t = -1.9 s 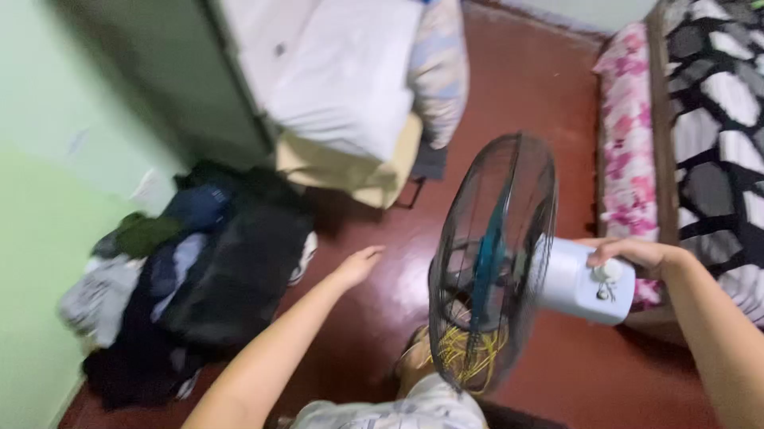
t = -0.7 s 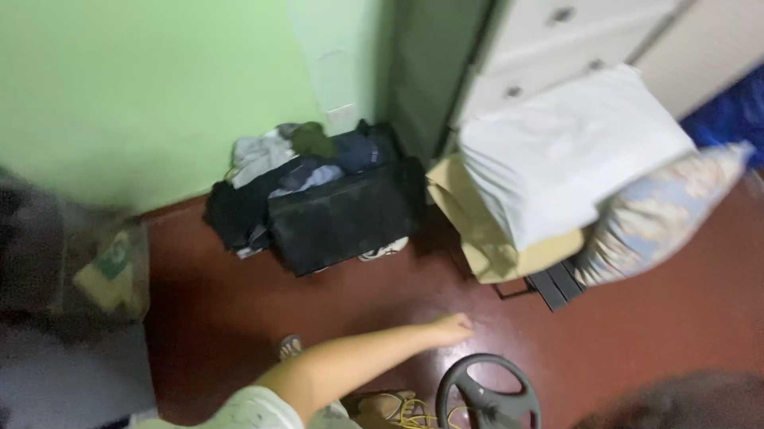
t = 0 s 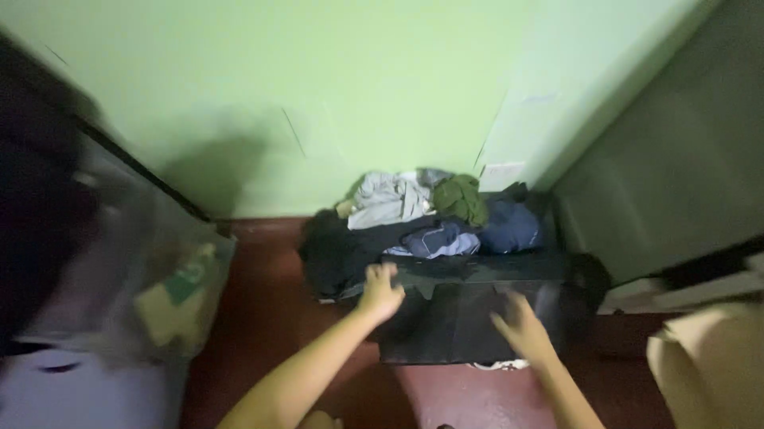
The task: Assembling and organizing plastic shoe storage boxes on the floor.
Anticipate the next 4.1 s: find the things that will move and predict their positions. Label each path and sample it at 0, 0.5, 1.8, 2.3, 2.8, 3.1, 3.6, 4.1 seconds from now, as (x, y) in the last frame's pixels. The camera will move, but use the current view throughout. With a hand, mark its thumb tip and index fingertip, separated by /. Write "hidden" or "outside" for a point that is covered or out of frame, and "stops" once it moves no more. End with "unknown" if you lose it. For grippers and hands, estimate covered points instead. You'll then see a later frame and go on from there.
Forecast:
bundle of mixed clothes: (415, 212) (387, 153) (244, 333) stops
beige garment: (345, 209) (345, 209) (345, 209) (316, 160) (184, 273) (186, 294) stops
black garment: (334, 250) (334, 250) (334, 250) (334, 250) (334, 250) (334, 250) (189, 219) (341, 332)
left hand: (402, 294)/(395, 273) (360, 195)/(370, 151) (304, 205)/(292, 171) (298, 144)/(297, 141) (200, 206)/(187, 191) (300, 215)/(291, 187) (123, 208)/(124, 208) (317, 278)/(310, 227)
right hand: (496, 320)/(512, 293) (402, 204)/(408, 165) (318, 222)/(317, 197) (375, 232)/(379, 202) (298, 232)/(293, 211) (336, 228)/(330, 204) (330, 227)/(319, 213) (539, 203)/(562, 203)

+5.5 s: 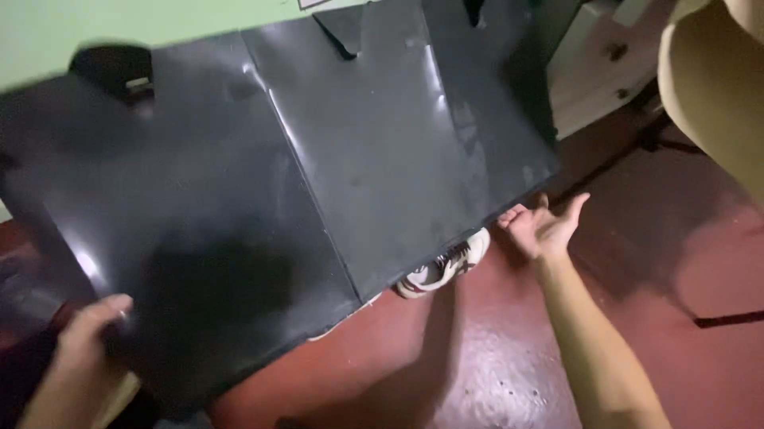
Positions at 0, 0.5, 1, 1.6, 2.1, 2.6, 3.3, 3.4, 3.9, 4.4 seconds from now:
black three-compartment shoe box with clear doors: (298, 185) (334, 234) outside (604, 357) (666, 423) (575, 388) (538, 403) (539, 395) (524, 383) (540, 395)
left hand: (122, 307)/(135, 312) (130, 283)/(145, 258) (416, 310)/(422, 324) (366, 291)/(379, 345) (430, 275)/(425, 259) (416, 402)/(403, 296) (393, 352)/(390, 257) (392, 352)/(389, 259) (371, 364)/(401, 297) (378, 362)/(387, 353)
right hand: (580, 196)/(535, 192) (529, 305)/(518, 298) unknown

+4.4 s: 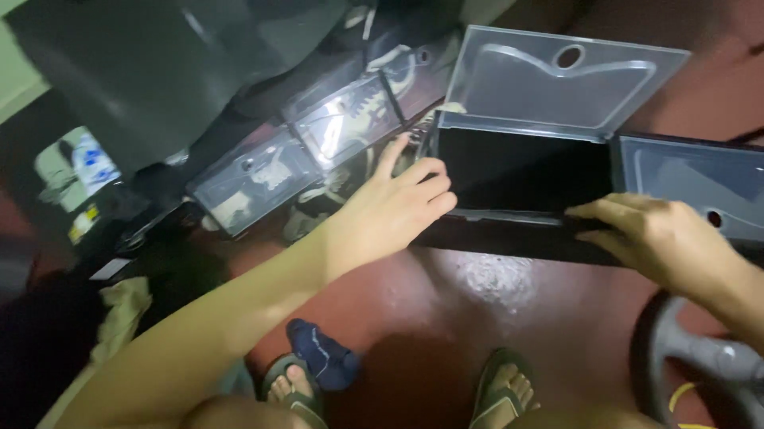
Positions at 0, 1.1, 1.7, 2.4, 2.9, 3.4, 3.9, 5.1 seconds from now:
black three-compartment shoe box with clear doors: (609, 197) (592, 191) (545, 183) (552, 187) (577, 189) (606, 186) (637, 192) (619, 202)
left hand: (431, 220)/(440, 208) (394, 179)/(390, 165) (451, 176)/(449, 186) (460, 189)/(449, 230) (449, 200)/(422, 187) (455, 167)/(436, 141) (479, 242)/(481, 213) (406, 196)/(430, 175)
right hand: (581, 244)/(571, 208) (465, 260)/(460, 219) (454, 150)/(450, 155) (468, 218)/(460, 184) (460, 224)/(456, 182) (475, 217)/(474, 200) (509, 232)/(517, 225) (588, 126)/(650, 51)

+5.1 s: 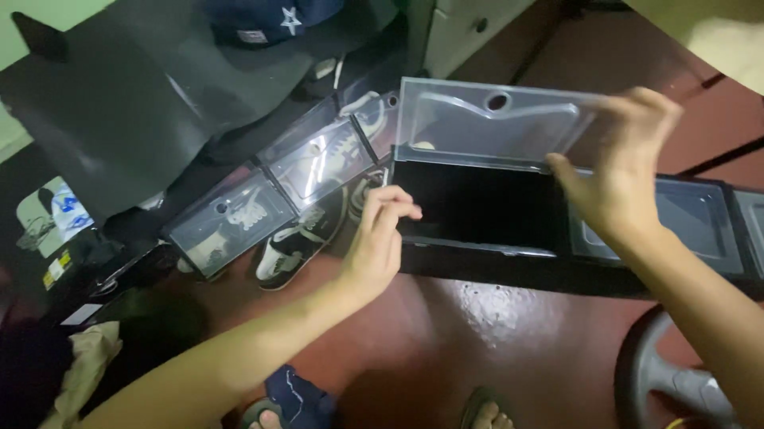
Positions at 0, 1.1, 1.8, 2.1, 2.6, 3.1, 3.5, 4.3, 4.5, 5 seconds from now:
black three-compartment shoe box with clear doors: (585, 226) (591, 242) (635, 241) (629, 243) (613, 233) (630, 233) (623, 233) (648, 203) (631, 188) (587, 209)
left hand: (395, 231)/(416, 210) (471, 238)/(458, 215) (537, 284)/(523, 269) (510, 271)/(569, 270) (498, 275)/(544, 262) (569, 269)/(559, 254) (586, 273)/(576, 272) (606, 222)/(599, 200) (589, 216)/(578, 196) (686, 269)/(723, 254)
right hand: (553, 161)/(594, 97) (547, 185)/(587, 148) (651, 301)/(657, 261) (634, 303)/(645, 275) (631, 273)/(675, 253) (738, 289)/(739, 251) (725, 300)/(686, 275) (713, 273)/(713, 241) outside outside

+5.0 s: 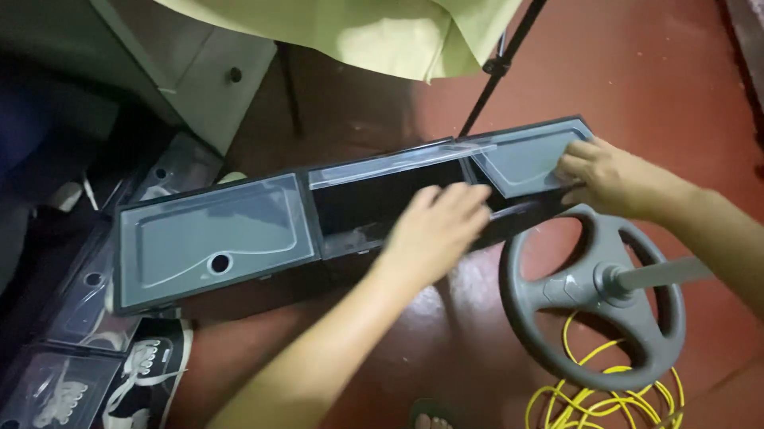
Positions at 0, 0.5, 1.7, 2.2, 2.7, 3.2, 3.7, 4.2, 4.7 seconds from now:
left hand: (466, 232)/(477, 208) (512, 225)/(510, 220) (530, 222)/(535, 201) (547, 211)/(541, 194) (583, 203)/(581, 197) (591, 201)/(585, 198) (586, 204)/(587, 198) (572, 209)/(568, 203) (557, 214)/(574, 189)
right hand: (567, 201)/(563, 179) (600, 174)/(616, 164) (600, 219)/(598, 197) (603, 206)/(600, 186) (613, 208)/(606, 194) (602, 216)/(600, 197) (647, 194)/(652, 186) (650, 176)/(655, 176) (697, 155)/(678, 149)

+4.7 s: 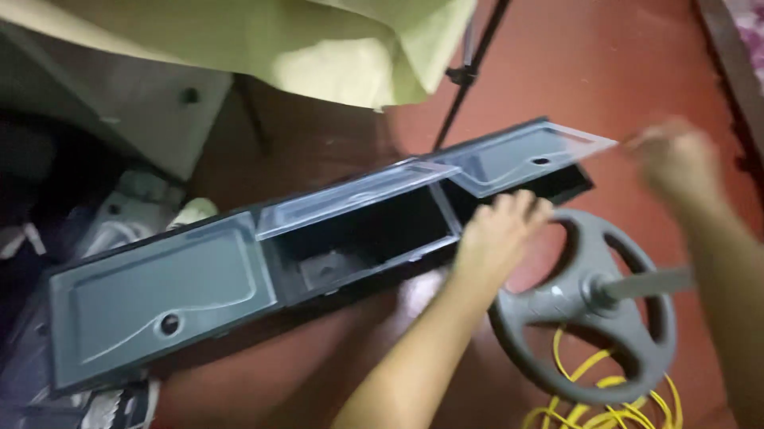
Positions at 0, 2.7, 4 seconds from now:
black three-compartment shoe box with clear doors: (352, 244) (348, 279) hidden
left hand: (519, 225)/(532, 199) (277, 408)/(278, 391) outside
right hand: (652, 152)/(633, 147) (373, 301)/(349, 284) outside

